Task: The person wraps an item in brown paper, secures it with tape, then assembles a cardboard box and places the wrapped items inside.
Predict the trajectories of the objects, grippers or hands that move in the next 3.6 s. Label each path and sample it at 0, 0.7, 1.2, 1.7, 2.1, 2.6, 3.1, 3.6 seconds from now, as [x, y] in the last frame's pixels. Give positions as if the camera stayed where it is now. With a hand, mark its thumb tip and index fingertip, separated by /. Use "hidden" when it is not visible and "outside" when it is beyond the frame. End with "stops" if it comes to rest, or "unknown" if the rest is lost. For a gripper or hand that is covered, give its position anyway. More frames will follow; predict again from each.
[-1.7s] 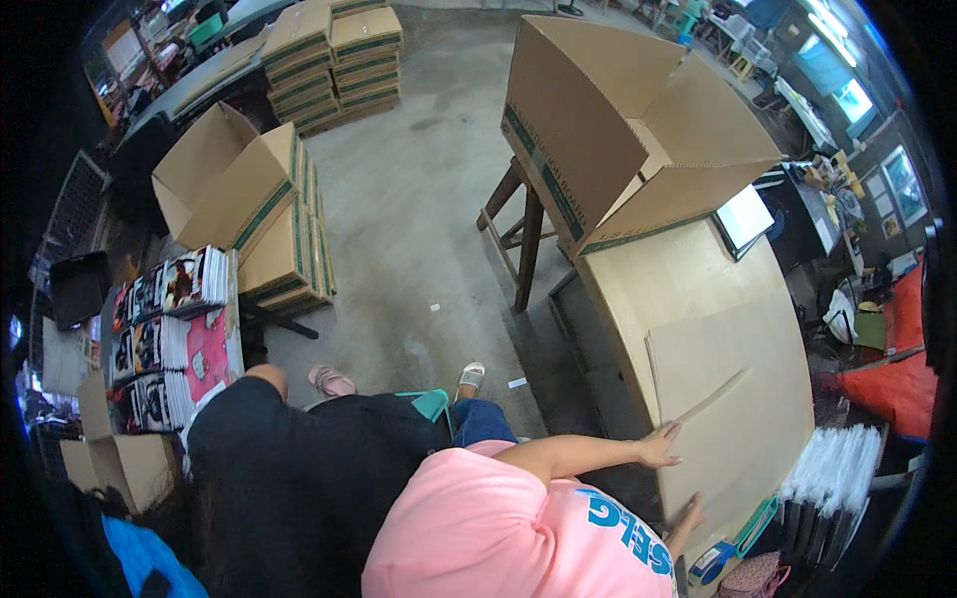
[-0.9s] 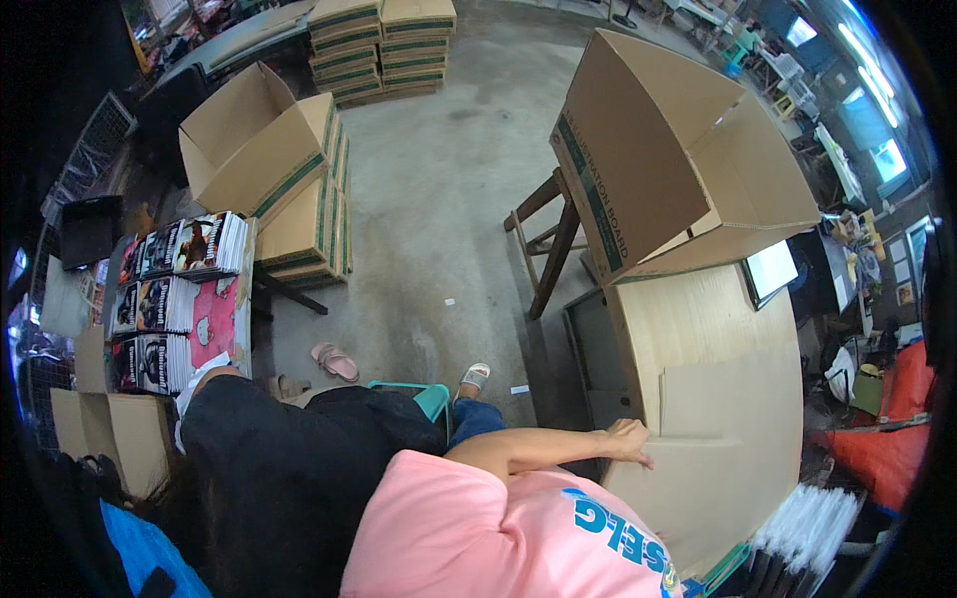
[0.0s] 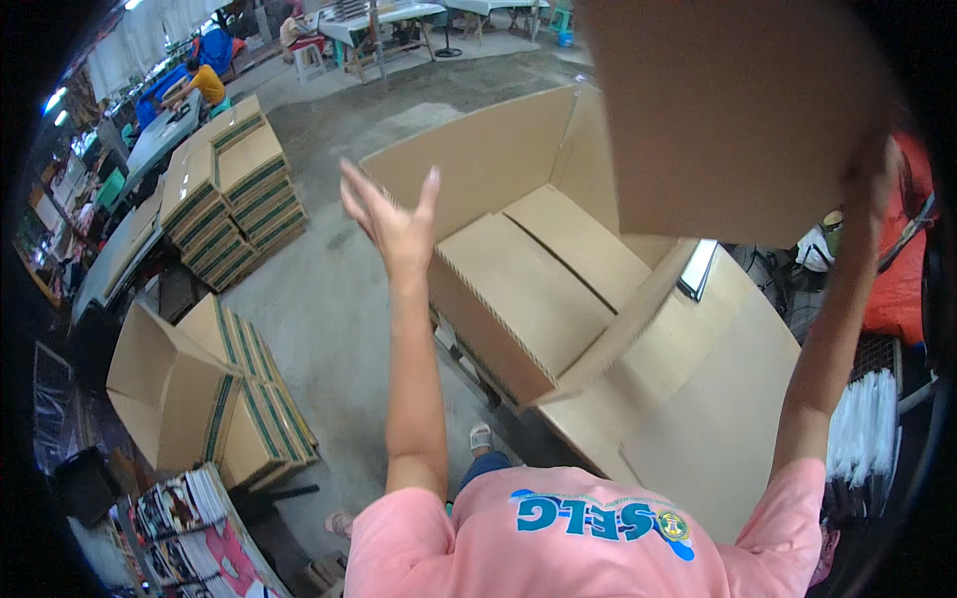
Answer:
flat cardboard liner sheet: [733, 112] [488, 166] [527, 222] [504, 209] [517, 252] [526, 275] [547, 270] [547, 270]
left hand: [436, 180]/[359, 161] [407, 230]/[356, 205] [405, 223]/[358, 198] [399, 238]/[353, 212] [406, 233]/[361, 209] [399, 232]/[354, 211] [412, 222]/[378, 188] [406, 297]/[353, 240]
right hand: [863, 106]/[832, 93] [576, 134]/[602, 148] [563, 204]/[579, 182] [540, 178]/[549, 154] [540, 186]/[559, 172] [611, 253]/[638, 257] [600, 183]/[620, 189] [711, 347]/[728, 337]

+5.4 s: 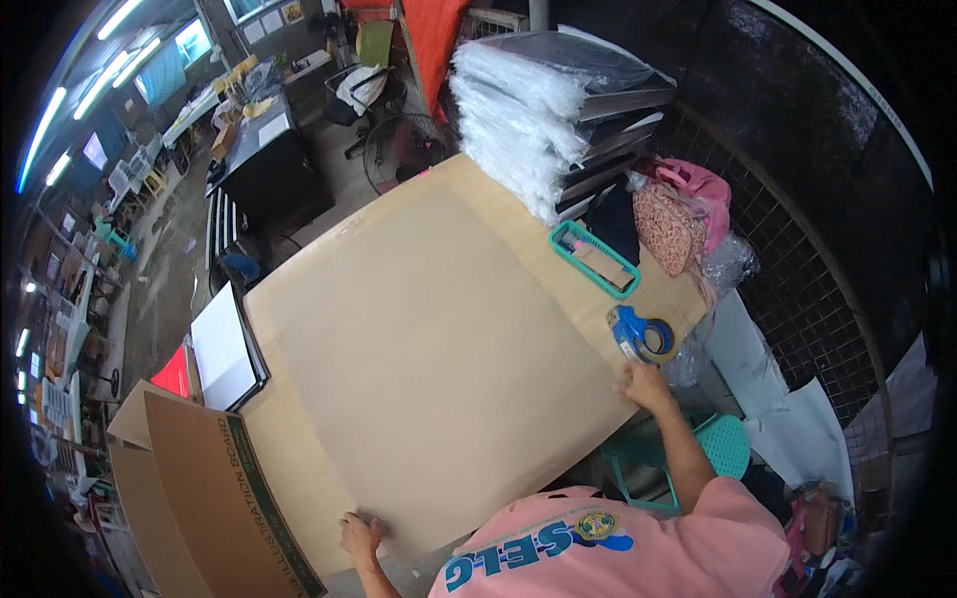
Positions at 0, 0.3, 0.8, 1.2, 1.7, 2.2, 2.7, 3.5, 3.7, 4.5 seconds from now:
bundle of plastic-wrapped black boards: [568, 72] [566, 75] [570, 69] [566, 88] [568, 177] [432, 317] [406, 359] [407, 361] [400, 368] [410, 359]
brown wrapping paper sheet: [441, 366] [453, 442] stops
left hand: [371, 519]/[351, 516] [456, 410]/[434, 383] [418, 471]/[393, 451] [439, 255]/[479, 249] [478, 128]/[462, 147] [339, 385]/[320, 363] [345, 400]/[348, 406] [344, 390]/[338, 400] [346, 427]/[339, 425] [351, 437]/[347, 435]
right hand: [617, 377]/[629, 361] [602, 96]/[600, 117] [580, 66]/[585, 67] [596, 123]/[594, 122] [678, 234]/[673, 202] [578, 324]/[586, 296] [487, 319]/[503, 303] [488, 310]/[511, 307] [501, 327]/[516, 329] [486, 338]/[500, 341]

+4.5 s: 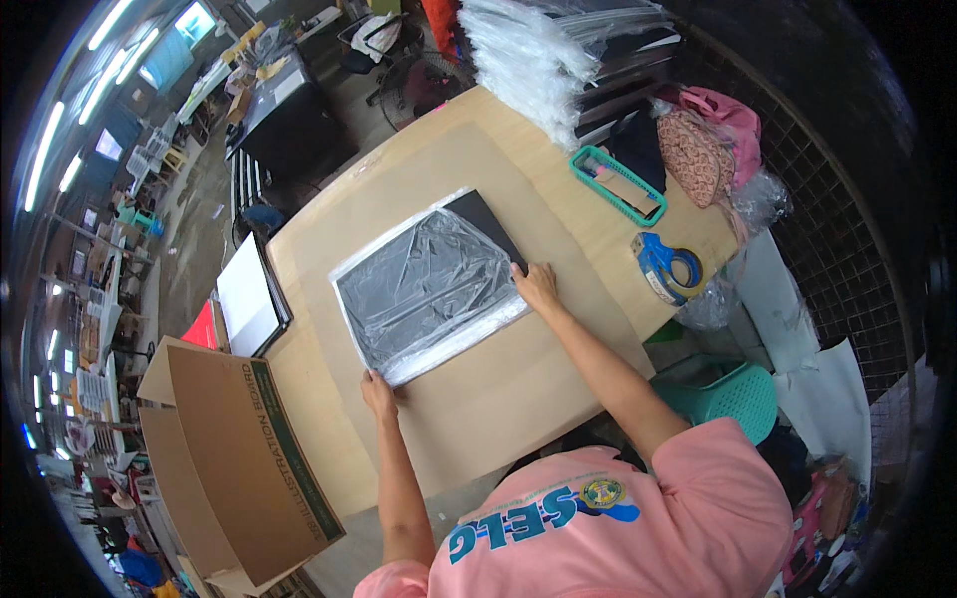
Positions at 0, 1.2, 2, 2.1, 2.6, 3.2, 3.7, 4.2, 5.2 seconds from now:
bundle of plastic-wrapped black boards: [431, 287] [391, 286] [391, 286] [391, 286] [391, 286] [391, 286] hidden hidden hidden
brown wrapping paper sheet: [478, 366] [462, 383] [428, 323] [427, 315] [437, 307] [424, 312] [432, 316] [431, 317] [439, 327]
left hand: [373, 370]/[371, 369] [458, 462]/[464, 441] [438, 377]/[405, 348] [470, 378]/[435, 348] [501, 380]/[477, 349] [502, 380]/[478, 351] [477, 351]/[433, 343] [474, 343]/[437, 331] [436, 346]/[418, 327]
right hand: [509, 265]/[525, 269] [549, 412]/[538, 409] [455, 264]/[452, 253] [455, 271]/[454, 260] [421, 224]/[417, 216] [395, 198]/[389, 192] [459, 327]/[446, 323] [441, 331]/[445, 327] [460, 336]/[448, 331]

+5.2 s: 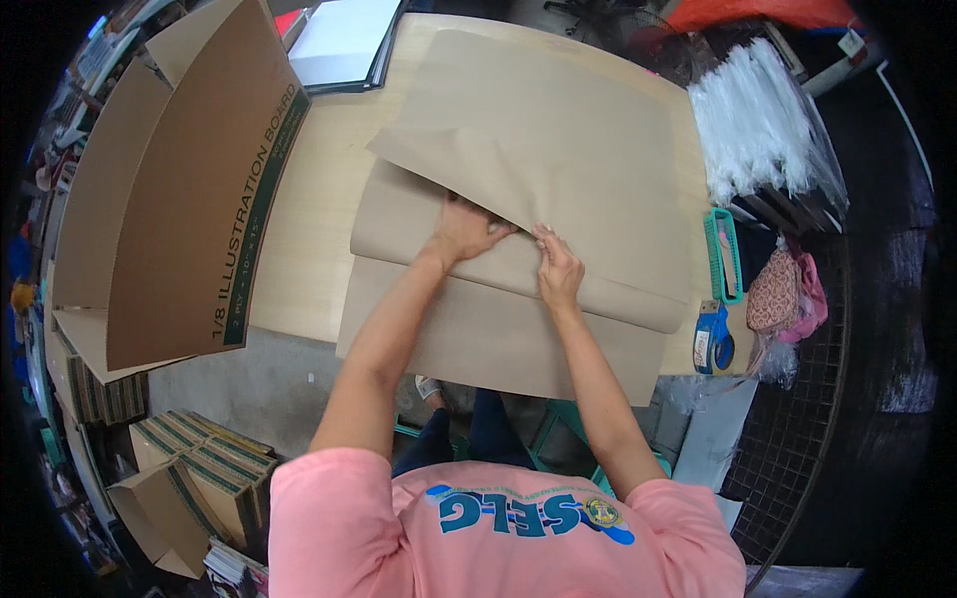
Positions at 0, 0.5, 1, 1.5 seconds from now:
left hand: [512, 231]/[507, 200] [543, 261]/[516, 215] [533, 262]/[515, 223] [455, 285]/[446, 232]
right hand: [545, 242]/[538, 229] [553, 224]/[552, 225] [547, 227]/[549, 230] [511, 299]/[529, 245]

